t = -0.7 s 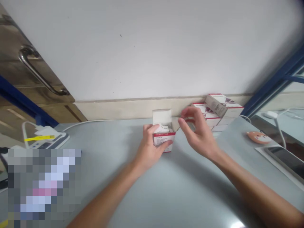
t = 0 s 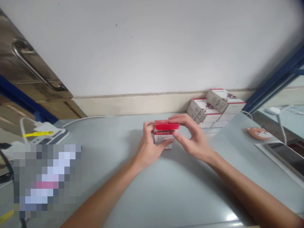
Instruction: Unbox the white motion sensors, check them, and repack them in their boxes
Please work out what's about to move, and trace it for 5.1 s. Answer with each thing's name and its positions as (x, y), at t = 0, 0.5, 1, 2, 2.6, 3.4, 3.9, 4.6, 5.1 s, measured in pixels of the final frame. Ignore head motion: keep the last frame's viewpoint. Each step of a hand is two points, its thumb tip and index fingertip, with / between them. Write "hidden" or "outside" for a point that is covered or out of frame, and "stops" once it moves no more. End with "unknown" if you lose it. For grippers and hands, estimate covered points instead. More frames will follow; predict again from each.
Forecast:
red and white product box: (165, 134) (163, 133) (163, 133) (148, 123) (138, 118) stops
red and white product box: (203, 110) (203, 110) (203, 110) (203, 110) (200, 109) (168, 127) (174, 133) (176, 133) (175, 131)
left hand: (172, 141)/(159, 125) (170, 142)/(160, 127) (164, 135)/(154, 124) (150, 133)/(154, 122) (133, 129)/(140, 118) (164, 129)/(148, 115) (166, 141)/(163, 118) (169, 145)/(178, 144) (172, 144)/(164, 139)
right hand: (173, 131)/(170, 125) (173, 134)/(169, 131) (169, 136)/(168, 123) (187, 122)/(182, 117) (199, 120)/(190, 114) (179, 128)/(181, 126) (178, 135)/(178, 126) (186, 124)/(179, 123) (190, 130)/(190, 130)

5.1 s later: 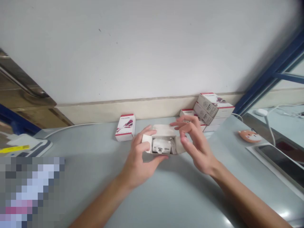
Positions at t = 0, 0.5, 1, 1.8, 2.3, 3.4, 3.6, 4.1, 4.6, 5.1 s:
red and white product box: (162, 143) (156, 139) (143, 136) (149, 138) (150, 136) (153, 136) (151, 134) (147, 142) (159, 148) (162, 135)
white motion sensor: (161, 145) (153, 140) (145, 136) (152, 137) (151, 136) hidden hidden hidden hidden hidden
white mounting bracket: (161, 150) (160, 148) (165, 143) (163, 146) stops
small white swivel joint: hidden hidden hidden (163, 138) (161, 134) (170, 138) stops
left hand: (162, 154)/(153, 151) (155, 147)/(155, 154) (150, 143)/(145, 145) (153, 145)/(153, 146) (154, 143)/(150, 143) (153, 144)/(153, 143) (153, 144)/(152, 141) (154, 152)/(164, 154) (156, 149)/(164, 142) (150, 143)/(153, 132)
right hand: (179, 140)/(180, 140) (167, 146)/(161, 142) (169, 139)/(167, 139) (174, 139)/(163, 140) (169, 141)/(166, 133) (174, 136)/(171, 135) (177, 133)/(173, 129) (164, 141)/(162, 136) (168, 139)/(167, 140) (189, 120)/(187, 121)

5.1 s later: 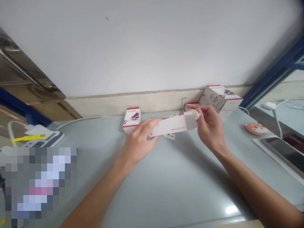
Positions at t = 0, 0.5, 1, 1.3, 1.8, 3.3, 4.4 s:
red and white product box: (169, 125) (159, 124) (157, 121) stops
white motion sensor: hidden (196, 112) (175, 130) (171, 135) (178, 142) (165, 142) (175, 155)
clear plastic bag: (196, 115) (198, 112) (177, 128) (173, 133) (194, 120) (156, 110) (156, 110)
left hand: (157, 133)/(160, 122) (152, 129)/(151, 122) (174, 140)/(167, 129) (168, 134)/(172, 134) (174, 142)/(178, 137) (160, 139)/(170, 133) (169, 147)/(182, 148)
right hand: (197, 110)/(193, 112) (216, 101)/(211, 108) (190, 113)/(188, 122) (184, 117)/(181, 119) (214, 99)/(209, 108) (174, 119)/(174, 131) (237, 86)/(237, 85)

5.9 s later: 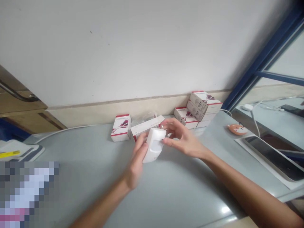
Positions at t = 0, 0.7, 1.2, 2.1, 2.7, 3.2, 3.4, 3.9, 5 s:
white motion sensor: (153, 145) (179, 115) (182, 111) (158, 158) (157, 152) (155, 147) (156, 146) (159, 150) (159, 149)
clear plastic bag: (143, 118) (143, 118) (144, 117) (137, 125) (141, 129) (140, 125) (144, 123) (154, 130) (160, 141)
left hand: (149, 142)/(155, 132) (141, 138)/(141, 126) (142, 119)/(141, 114) (131, 126)/(137, 123) (138, 130)/(143, 129) (154, 142)/(138, 124) (160, 148)/(139, 126) (158, 150)/(148, 127) (160, 160)/(159, 144)
right hand: (163, 138)/(161, 127) (182, 115)/(184, 108) (186, 112)/(192, 103) (153, 147)/(158, 134) (156, 144)/(161, 132) (156, 143)/(156, 135) (159, 146)/(161, 138) (165, 156)/(160, 143) (167, 164)/(158, 148)

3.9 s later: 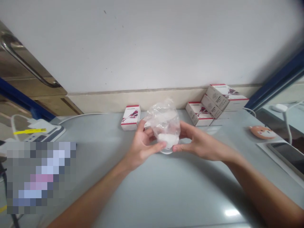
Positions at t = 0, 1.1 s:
clear plastic bag: (164, 122) (168, 134)
left hand: (166, 143)/(157, 118) (167, 153)/(167, 137)
right hand: (173, 150)/(168, 136) (174, 158)/(166, 140)

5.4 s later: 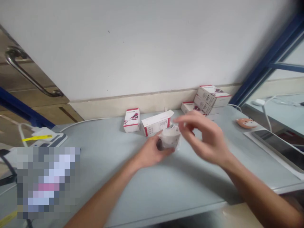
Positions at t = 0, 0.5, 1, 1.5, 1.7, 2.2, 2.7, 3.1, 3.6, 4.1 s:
white motion sensor: hidden (156, 123) (150, 120) (150, 122) (156, 126) (162, 122) (164, 132) (164, 135) (166, 129) (161, 136)
clear plastic bag: hidden (158, 124) (152, 121) (153, 122) (158, 125) (163, 121) (166, 131) (165, 135) (167, 129) (164, 135)
right hand: (183, 131)/(174, 127) (171, 128)/(167, 127) (172, 132)/(170, 132) (176, 131)/(179, 129) (173, 129)/(175, 119) (176, 126)/(179, 128) (177, 121)/(180, 126) (176, 123)/(181, 129) (177, 122)/(182, 127) (177, 139)/(183, 142)

